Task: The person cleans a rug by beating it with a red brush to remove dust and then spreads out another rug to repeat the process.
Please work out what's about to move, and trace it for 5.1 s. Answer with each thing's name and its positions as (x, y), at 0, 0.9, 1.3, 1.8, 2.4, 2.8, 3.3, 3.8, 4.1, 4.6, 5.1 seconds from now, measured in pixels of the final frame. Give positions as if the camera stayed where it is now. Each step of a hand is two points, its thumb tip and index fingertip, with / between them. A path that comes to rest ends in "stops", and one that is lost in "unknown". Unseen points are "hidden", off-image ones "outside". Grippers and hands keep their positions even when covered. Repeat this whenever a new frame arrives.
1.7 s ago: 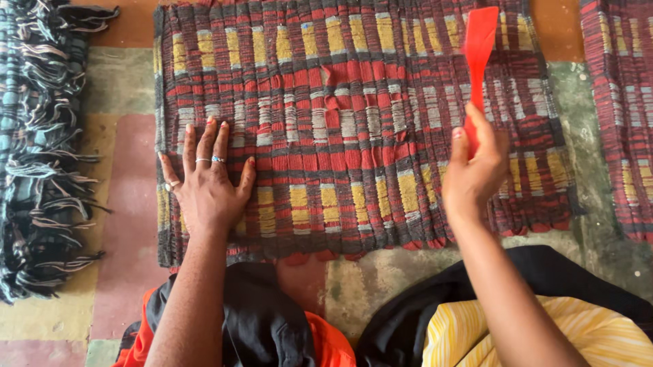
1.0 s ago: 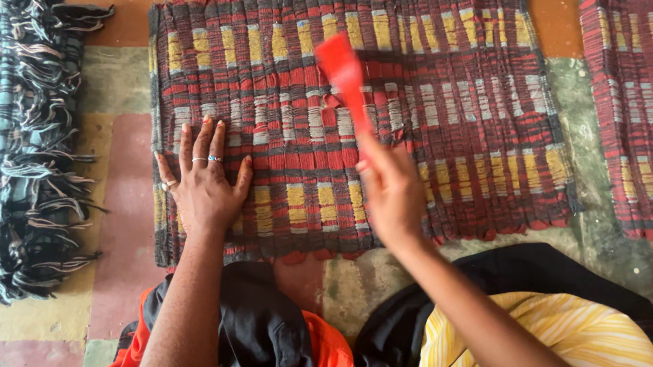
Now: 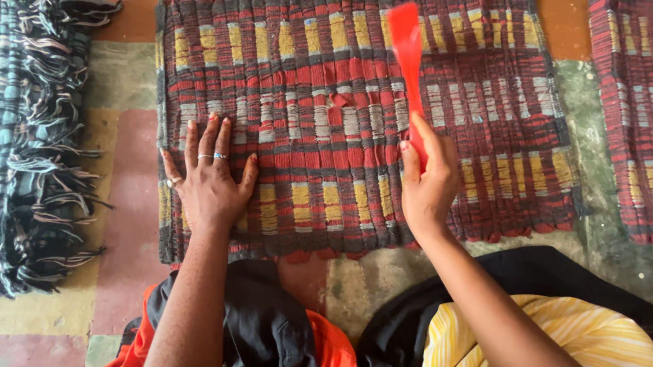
red plastic brush: (411, 80) (266, 150) (398, 92) (441, 82) (446, 74) (317, 98) (277, 136) (314, 118) (427, 76) (281, 136) (299, 128)
right hand: (397, 142)/(405, 116) (327, 199)/(313, 174) (392, 151)/(399, 125) (415, 138)/(439, 109) (429, 128)/(451, 101) (354, 165)/(356, 126) (324, 188)/(323, 152) (336, 183)/(341, 144) (409, 135)/(426, 106) (321, 204)/(318, 169) (331, 189)/(341, 159)

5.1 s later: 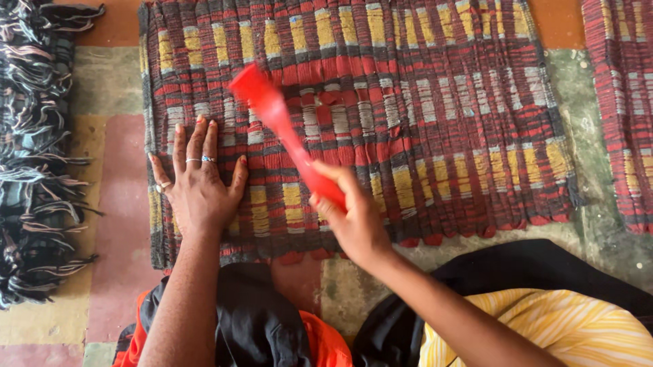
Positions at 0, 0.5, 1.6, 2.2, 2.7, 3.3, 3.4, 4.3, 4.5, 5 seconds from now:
red plastic brush: (285, 131) (348, 101) (441, 80) (414, 79) (308, 103) (295, 113) (388, 83) (320, 114) (250, 157) (271, 146)
right hand: (320, 191)/(328, 160) (351, 163)/(364, 140) (414, 134)/(435, 112) (395, 143)/(412, 119) (338, 168)/(345, 137) (330, 177)/(334, 147) (385, 147)/(402, 122) (336, 181)/(344, 154) (297, 220)/(292, 186) (308, 205)/(309, 174)

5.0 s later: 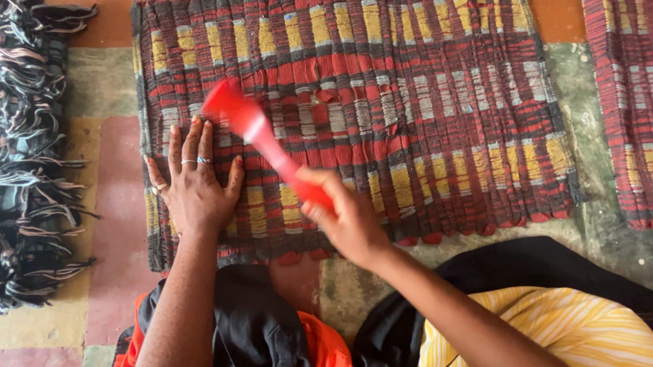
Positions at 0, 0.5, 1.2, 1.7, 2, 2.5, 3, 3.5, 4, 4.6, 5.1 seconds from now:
red plastic brush: (266, 146) (330, 107) (293, 132) (296, 136) (162, 140) (148, 140) (140, 155) (147, 159) (199, 131) (191, 122) (233, 103)
left hand: (239, 160)/(205, 123) (243, 161)/(210, 123) (323, 156)/(310, 146) (290, 164)/(295, 186) (173, 164)/(196, 184) (178, 164)/(183, 184) (160, 174)/(171, 182) (168, 175)/(170, 186) (202, 151)/(214, 179) (198, 145)/(212, 161) (240, 130)/(242, 147)
right hand: (304, 204)/(305, 173) (339, 170)/(352, 141) (324, 187)/(319, 163) (351, 176)/(347, 146) (350, 177)/(347, 146) (351, 177)/(349, 146) (368, 166)/(380, 123) (377, 165)/(386, 125) stops

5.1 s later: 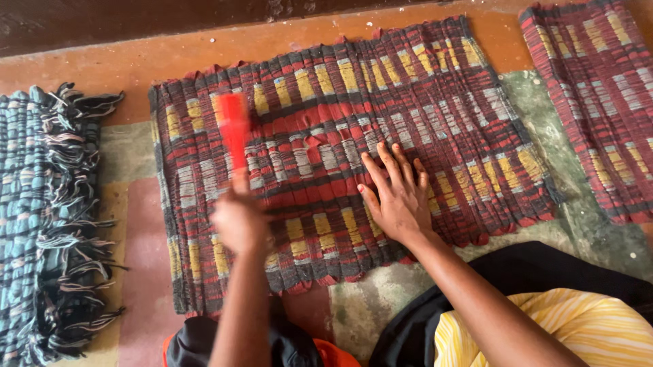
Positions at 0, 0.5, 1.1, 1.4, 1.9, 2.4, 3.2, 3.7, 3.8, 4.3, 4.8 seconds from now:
red plastic brush: (237, 153) (246, 145) (234, 159) (207, 155) (157, 160) (194, 146) (232, 112) (166, 130) (213, 129) (198, 150) (179, 165)
left hand: (244, 175)/(248, 189) (247, 164)/(255, 187) (234, 183)/(242, 204) (211, 171)/(225, 182) (168, 173)/(189, 192) (203, 158)/(220, 175) (237, 130)/(238, 151) (176, 150)/(190, 164) (217, 148)/(218, 164) (202, 168)/(217, 186) (182, 186)/(200, 201)
right hand: (362, 187)/(365, 153) (363, 187)/(367, 153) (368, 181)/(382, 147) stops

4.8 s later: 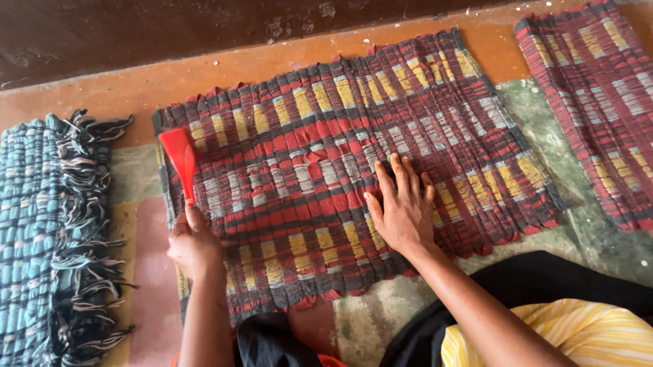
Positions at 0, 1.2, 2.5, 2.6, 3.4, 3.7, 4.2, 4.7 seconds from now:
red plastic brush: (187, 183) (365, 147) (331, 181) (298, 209) (256, 237) (392, 172) (380, 145) (311, 180)
left hand: (190, 203)/(207, 217) (263, 207)/(236, 184) (210, 241)/(180, 215) (208, 241)/(181, 213) (212, 240)/(190, 215) stops
right hand: (369, 195)/(381, 162) (380, 190)/(381, 164) (337, 219)/(343, 184) (310, 252)/(312, 217) (293, 280)/(285, 243) (390, 212)/(404, 179) (378, 193)/(385, 164) (351, 214)/(342, 185)

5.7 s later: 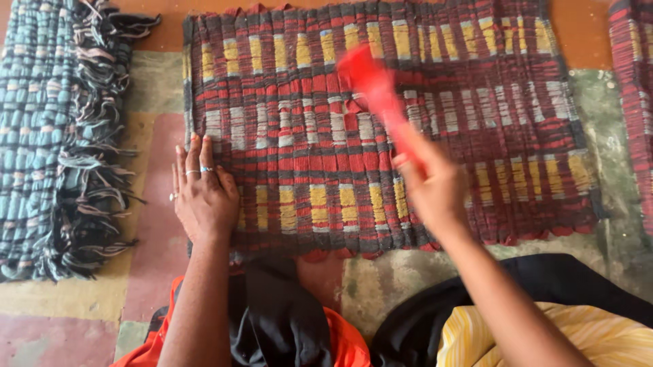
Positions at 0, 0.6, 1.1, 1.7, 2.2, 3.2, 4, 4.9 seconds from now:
red plastic brush: (388, 108) (402, 101) (488, 90) (493, 93) (505, 93) (340, 121) (426, 89) (376, 98)
left hand: (220, 171)/(206, 136) (291, 143)/(257, 116) stops
right hand: (403, 158)/(408, 127) (411, 150)/(420, 120) (475, 135)/(499, 107) (474, 138)/(501, 107) (483, 134)/(506, 105) (370, 177)/(369, 140) (436, 137)/(450, 108) (409, 153)/(421, 121)

